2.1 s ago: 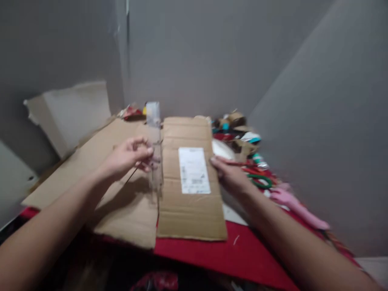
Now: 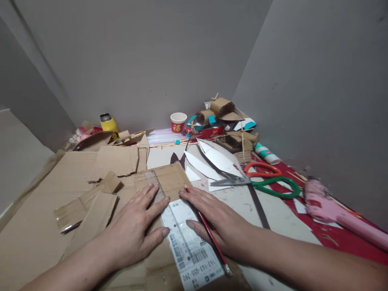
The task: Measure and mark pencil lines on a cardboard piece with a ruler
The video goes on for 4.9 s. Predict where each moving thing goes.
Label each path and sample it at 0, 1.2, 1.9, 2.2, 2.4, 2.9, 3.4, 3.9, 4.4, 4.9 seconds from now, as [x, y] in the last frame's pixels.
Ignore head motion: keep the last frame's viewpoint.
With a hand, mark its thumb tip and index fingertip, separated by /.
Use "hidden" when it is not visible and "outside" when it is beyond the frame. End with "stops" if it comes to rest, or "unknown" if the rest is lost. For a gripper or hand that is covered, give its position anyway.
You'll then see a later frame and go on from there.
red pencil: [208, 231] [210, 229] [235, 225] [271, 248] [255, 264] [251, 262] [252, 262] [257, 277] [253, 268] [253, 290]
left hand: [165, 231]/[169, 199] [174, 236]/[171, 200] [174, 237]/[173, 210] [174, 238]/[172, 209] stops
right hand: [192, 221]/[179, 196] [191, 223]/[180, 195] [207, 210]/[190, 193] [208, 256]/[194, 262] [198, 271]/[192, 277] [203, 262]/[209, 278] [203, 260]/[208, 275] [202, 263]/[206, 278] [199, 262]/[204, 275] [198, 278]/[196, 287]

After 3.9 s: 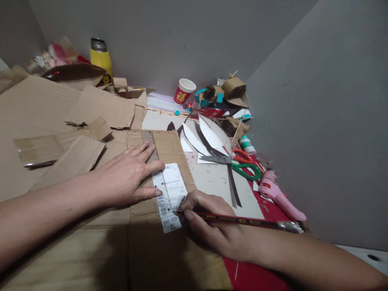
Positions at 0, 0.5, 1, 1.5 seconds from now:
red pencil: [236, 220] [233, 214] [234, 228] [220, 232]
right hand: [188, 210]/[188, 221] [185, 209]/[185, 219] [183, 220]/[180, 226] [171, 223]/[171, 229]

